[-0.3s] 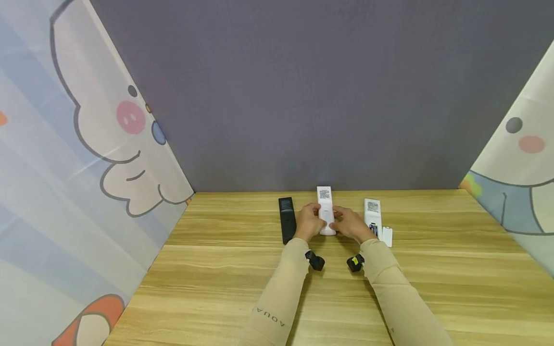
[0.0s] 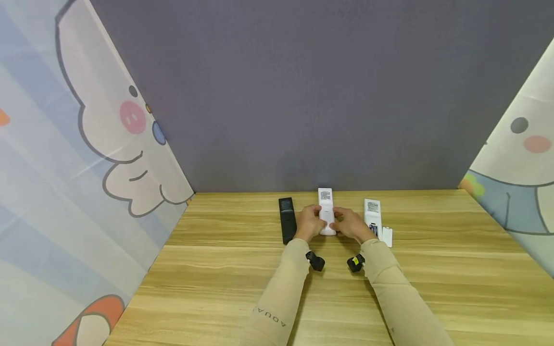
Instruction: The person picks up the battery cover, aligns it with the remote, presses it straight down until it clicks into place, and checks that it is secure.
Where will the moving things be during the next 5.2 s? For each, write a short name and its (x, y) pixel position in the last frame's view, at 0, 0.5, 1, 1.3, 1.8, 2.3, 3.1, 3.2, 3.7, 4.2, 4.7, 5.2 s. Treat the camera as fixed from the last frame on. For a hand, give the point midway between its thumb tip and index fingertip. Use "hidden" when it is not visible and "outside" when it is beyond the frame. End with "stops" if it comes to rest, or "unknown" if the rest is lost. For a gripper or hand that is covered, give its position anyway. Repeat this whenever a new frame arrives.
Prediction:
left hand: (324, 219) (323, 218) (323, 218) (323, 217) (325, 215) (332, 207) (357, 216) (363, 219) (374, 227) (376, 225) (375, 223) (373, 218)
right hand: (333, 221) (334, 221) (333, 220) (333, 220) (337, 220) (371, 206) (391, 225) (393, 227) (397, 237) stops

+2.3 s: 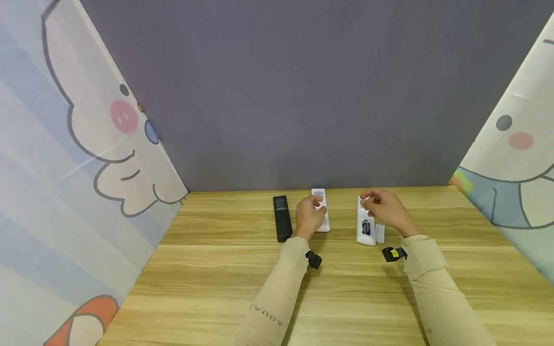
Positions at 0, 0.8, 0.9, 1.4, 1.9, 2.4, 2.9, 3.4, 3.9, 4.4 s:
white battery cover: (380, 234) (380, 234) (380, 234) (380, 233) (379, 232) (379, 232) (378, 231) (379, 228) (381, 226) (382, 222)
left hand: (325, 204) (350, 213) (355, 216) (367, 224) (368, 222) (367, 220) (366, 215) stops
right hand: (363, 203) (383, 221) (384, 223) (388, 233) (386, 235) (386, 234) (386, 231) (387, 226) (388, 222) (390, 218)

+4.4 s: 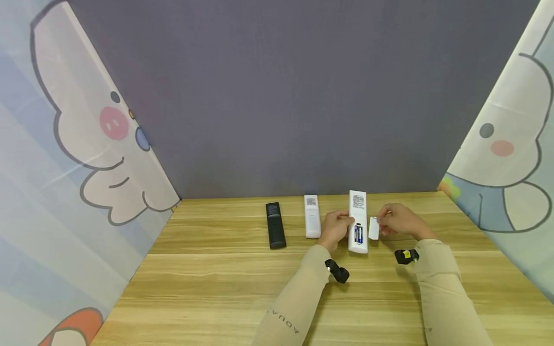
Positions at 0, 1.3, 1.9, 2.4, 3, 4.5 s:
white battery cover: (374, 229) (369, 224) (362, 227) (360, 230) stops
right hand: (382, 225) (377, 217) (371, 221) (369, 225) stops

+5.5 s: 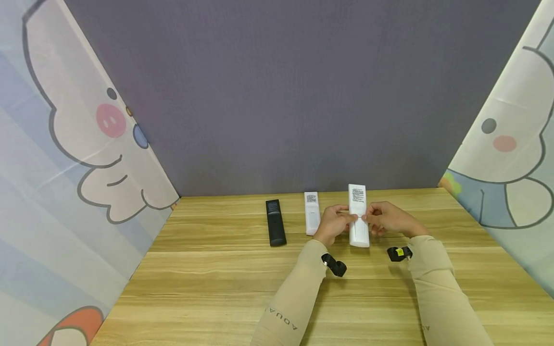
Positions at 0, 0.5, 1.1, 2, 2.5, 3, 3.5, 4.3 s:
left hand: (360, 215) (359, 214) (358, 214) (356, 220) (355, 226) stops

